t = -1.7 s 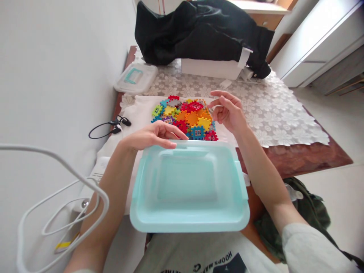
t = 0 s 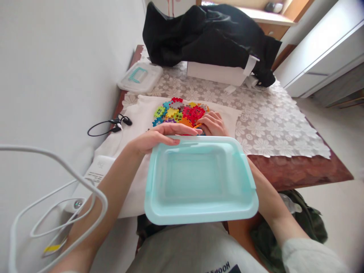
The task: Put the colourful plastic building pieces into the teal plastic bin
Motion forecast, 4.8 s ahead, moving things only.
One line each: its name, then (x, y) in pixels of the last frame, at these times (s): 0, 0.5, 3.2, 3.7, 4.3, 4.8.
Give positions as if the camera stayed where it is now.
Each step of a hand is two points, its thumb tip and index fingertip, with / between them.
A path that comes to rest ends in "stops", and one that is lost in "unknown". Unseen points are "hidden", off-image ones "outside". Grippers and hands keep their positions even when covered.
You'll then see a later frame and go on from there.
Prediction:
orange square building piece: (198, 126) (219, 106) (194, 166) stops
blue window building piece: (209, 128) (215, 120) (214, 168) stops
orange square building piece: hidden hidden (202, 119) (230, 135) (213, 188) (213, 188)
red window building piece: hidden hidden (201, 115) (218, 138) (185, 187) (185, 187)
red window building piece: hidden hidden hidden (221, 141) (205, 163) (205, 163)
left hand: (181, 146)/(196, 135) (179, 147)/(181, 141) (180, 145)/(171, 141) (180, 145)/(170, 141) (181, 144)/(170, 141) (170, 133)/(171, 128)
right hand: (198, 125)/(196, 126) (225, 108)/(221, 111) (203, 119)/(203, 113) (230, 132)/(212, 124) (200, 121)/(200, 112) (203, 118)/(204, 113)

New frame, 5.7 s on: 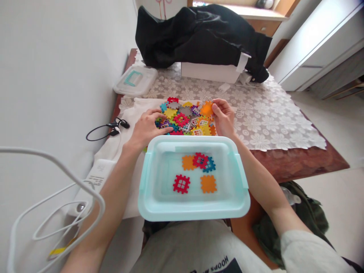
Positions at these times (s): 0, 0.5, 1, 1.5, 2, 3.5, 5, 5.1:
orange and grey building pieces: (207, 109) (214, 106) (225, 126) (215, 149) (203, 161) stops
blue and purple window pieces: (161, 121) (163, 114) (168, 137) (182, 151) (176, 172) stops
yellow and orange window pieces: hidden hidden hidden hidden (203, 120) (205, 120) (210, 141) (210, 143)
left hand: (173, 130)/(167, 121) (164, 112)/(158, 111) (168, 133)/(169, 129) (182, 154)/(185, 147) (177, 146)/(186, 138) (185, 141)/(187, 135) stops
right hand: (212, 106)/(213, 103) (220, 102)/(215, 101) (226, 115)/(220, 115) (218, 144)/(212, 140) (194, 122)/(194, 113) (196, 123)/(197, 122) (212, 134)/(207, 135) (212, 138)/(205, 138)

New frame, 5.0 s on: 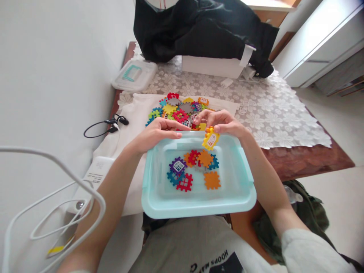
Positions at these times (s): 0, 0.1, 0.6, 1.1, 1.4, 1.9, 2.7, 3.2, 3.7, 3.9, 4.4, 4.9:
yellow and orange window pieces: (211, 139) (211, 141) (200, 158) (200, 158) (200, 158) (200, 158) (200, 158) hidden hidden hidden hidden hidden
grey and lime green building pieces: hidden hidden (198, 118) (199, 116) (200, 114) (201, 110) (219, 107) (205, 158) stops
lime green and orange building pieces: hidden hidden hidden hidden hidden hidden (204, 110) (204, 110) (205, 110) (206, 111) (210, 111) (213, 109)
right hand: (214, 131)/(208, 132) (213, 135)/(206, 135) (195, 124)/(195, 109) (202, 122)/(196, 108) (200, 120)/(196, 105) (201, 116)/(199, 101) (222, 103)/(216, 84) (215, 111)/(199, 112) (201, 118)/(200, 113) (204, 117)/(200, 113) (209, 114)/(205, 107) (212, 113)/(209, 106)

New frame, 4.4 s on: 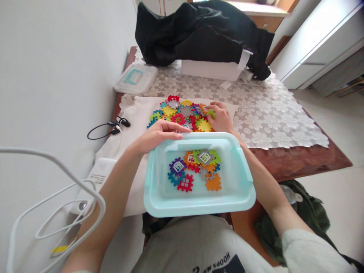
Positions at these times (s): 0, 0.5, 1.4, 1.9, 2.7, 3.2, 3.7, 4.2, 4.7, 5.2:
lime green and orange building pieces: (209, 112) (213, 111) (217, 110) (221, 131) (210, 161) stops
right hand: (209, 116)/(205, 109) (211, 115)/(209, 108) (212, 106)/(210, 104) (213, 130)/(204, 123) (195, 124)/(195, 112) (198, 120)/(200, 110) (204, 112)/(203, 108) (199, 119)/(202, 108) (201, 118)/(202, 109) (204, 116)/(201, 111)

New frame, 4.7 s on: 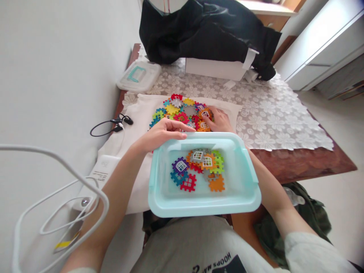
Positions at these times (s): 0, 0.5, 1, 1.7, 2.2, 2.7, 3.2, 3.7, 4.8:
orange window and grey building pieces: (205, 114) (208, 115) (223, 105) (204, 158) stops
orange window and red building pieces: hidden hidden hidden hidden (204, 124) (207, 122) (217, 113) (219, 132) (217, 155)
right hand: (203, 117)/(205, 108) (207, 116)/(204, 110) (221, 103)/(215, 96) (205, 112)/(199, 111) (204, 120)/(199, 115) (207, 113)/(202, 113) (217, 103)/(220, 101) (212, 120)/(213, 116) (195, 124)/(197, 106)

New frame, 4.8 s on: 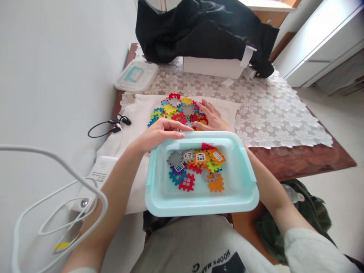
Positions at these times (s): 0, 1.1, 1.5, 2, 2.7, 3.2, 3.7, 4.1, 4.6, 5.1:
purple window building piece: hidden (206, 115) (206, 118) (207, 119) hidden hidden (208, 118) (208, 118) (212, 114) (222, 111)
grey square building piece: (188, 110) (188, 110) (188, 110) (188, 110) (193, 112) (201, 117) (207, 118) (207, 118) hidden hidden
right hand: (193, 124)/(195, 105) (201, 118)/(201, 109) (197, 123)/(196, 112) (201, 121)/(198, 118) (196, 122)/(192, 115) (198, 122)/(194, 111) (199, 119)/(202, 118) (199, 118)/(201, 120) (201, 113)/(208, 114) (223, 94)/(219, 106)

